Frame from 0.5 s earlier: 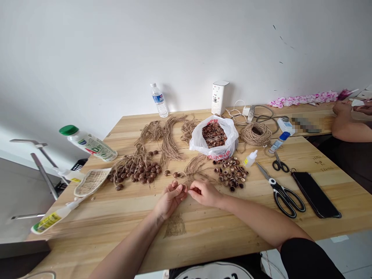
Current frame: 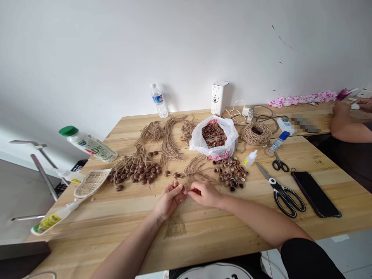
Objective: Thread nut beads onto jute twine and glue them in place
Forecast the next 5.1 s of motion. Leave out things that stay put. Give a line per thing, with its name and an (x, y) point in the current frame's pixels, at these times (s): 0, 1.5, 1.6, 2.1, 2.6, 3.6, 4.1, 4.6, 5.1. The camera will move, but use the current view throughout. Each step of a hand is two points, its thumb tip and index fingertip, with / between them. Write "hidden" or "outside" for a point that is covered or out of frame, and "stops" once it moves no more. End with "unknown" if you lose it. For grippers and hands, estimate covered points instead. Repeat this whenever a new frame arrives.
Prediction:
brown nut bead on twine: (184, 188) (183, 189) (183, 189) (184, 189) (184, 189) (167, 186) (166, 180) stops
left hand: (183, 185)/(177, 186) (183, 185)/(178, 186) (183, 186)/(178, 187) (183, 186)/(177, 186) (184, 186)/(177, 187) (177, 183)/(172, 180) (171, 180)/(170, 175) (184, 193)/(183, 203) (185, 193)/(188, 194)
right hand: (190, 193)/(191, 194) (189, 195)/(195, 196) (189, 195)/(195, 196) (189, 195)/(195, 196) (189, 195)/(195, 196) (189, 195)/(195, 196) (189, 196)/(194, 196) (219, 174)/(217, 174) (222, 180)/(219, 178)

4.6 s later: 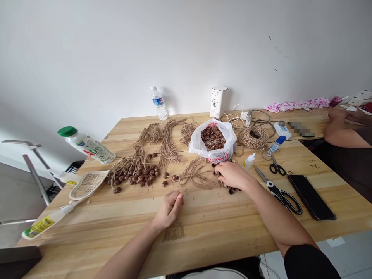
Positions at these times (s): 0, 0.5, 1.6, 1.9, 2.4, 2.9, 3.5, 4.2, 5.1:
small white glue bottle with yellow label: (249, 161) (249, 161) (249, 161) (249, 161) (249, 160) (243, 153) (218, 185) (211, 178) (211, 172)
left hand: (183, 195)/(182, 205) (185, 196)/(187, 196) (198, 184)/(204, 188) (199, 195)/(204, 187) (198, 192)/(201, 187) (198, 191)/(201, 188) stops
right hand: (218, 176)/(216, 176) (220, 182)/(218, 181) (203, 190)/(204, 189) (241, 146)/(243, 140) (248, 169)/(246, 161) (241, 162)/(238, 154) (218, 195)/(214, 183) (205, 186)/(204, 175) (208, 166)/(212, 168)

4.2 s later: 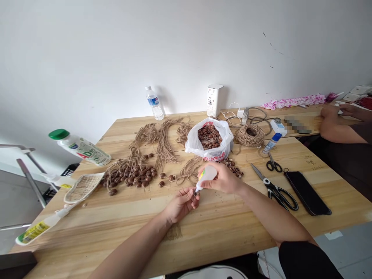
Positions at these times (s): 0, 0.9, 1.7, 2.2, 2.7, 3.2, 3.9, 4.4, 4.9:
right hand: (199, 186)/(199, 174) (203, 165)/(207, 167) (202, 166)/(207, 168) (202, 166)/(206, 168) (202, 166)/(206, 168) (201, 169)/(204, 169) stops

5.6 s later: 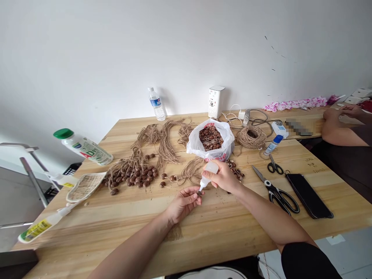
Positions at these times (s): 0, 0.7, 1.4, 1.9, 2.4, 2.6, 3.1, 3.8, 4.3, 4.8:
left hand: (198, 196)/(200, 189) (198, 195)/(200, 189) (198, 196)/(199, 188) (198, 196)/(200, 187) (198, 195)/(199, 186) (198, 196)/(199, 186) (199, 196)/(200, 187) (194, 189)/(197, 187) (196, 194)/(198, 188) (197, 194)/(198, 188)
right hand: (202, 172)/(204, 171) (200, 180)/(202, 174) (199, 186)/(201, 175) (200, 187)/(201, 175) (200, 185)/(202, 173) (199, 184)/(201, 174) (199, 185)/(201, 173) (200, 185)/(201, 175) (201, 185)/(201, 175) (199, 189)/(200, 179)

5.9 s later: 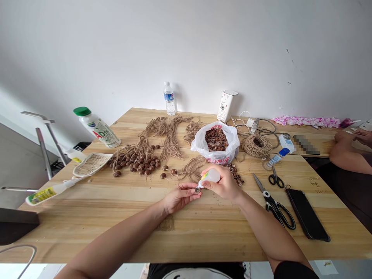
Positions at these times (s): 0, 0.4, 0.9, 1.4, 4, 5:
hollow brown nut shell: (197, 190) (196, 190) (196, 188) (197, 190) (191, 185) (188, 181)
small white glue bottle with yellow label: (209, 178) (210, 178) (222, 163) (248, 153) (246, 165) (246, 165)
left hand: (195, 191)/(197, 186) (195, 192)/(197, 186) (194, 191)/(195, 184) (195, 192)/(196, 186) (189, 186)/(192, 181) (185, 180)/(189, 176)
right hand: (200, 185)/(203, 176) (201, 185)/(204, 175) (225, 159)/(221, 158) (246, 157)/(250, 148) (209, 194)/(210, 190) (199, 182)/(197, 180)

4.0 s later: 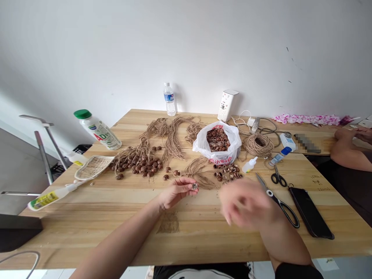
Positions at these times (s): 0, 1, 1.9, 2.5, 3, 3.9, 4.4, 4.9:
hollow brown nut shell: (195, 186) (191, 182) (189, 181) (193, 183) stops
left hand: (193, 187)/(195, 182) (189, 182)/(192, 177) (188, 181)/(190, 175) (192, 183)/(194, 179) stops
right hand: (214, 195)/(215, 191) (202, 182)/(200, 181) (198, 179)/(196, 179) (199, 179)/(195, 181) (198, 181)/(195, 181) stops

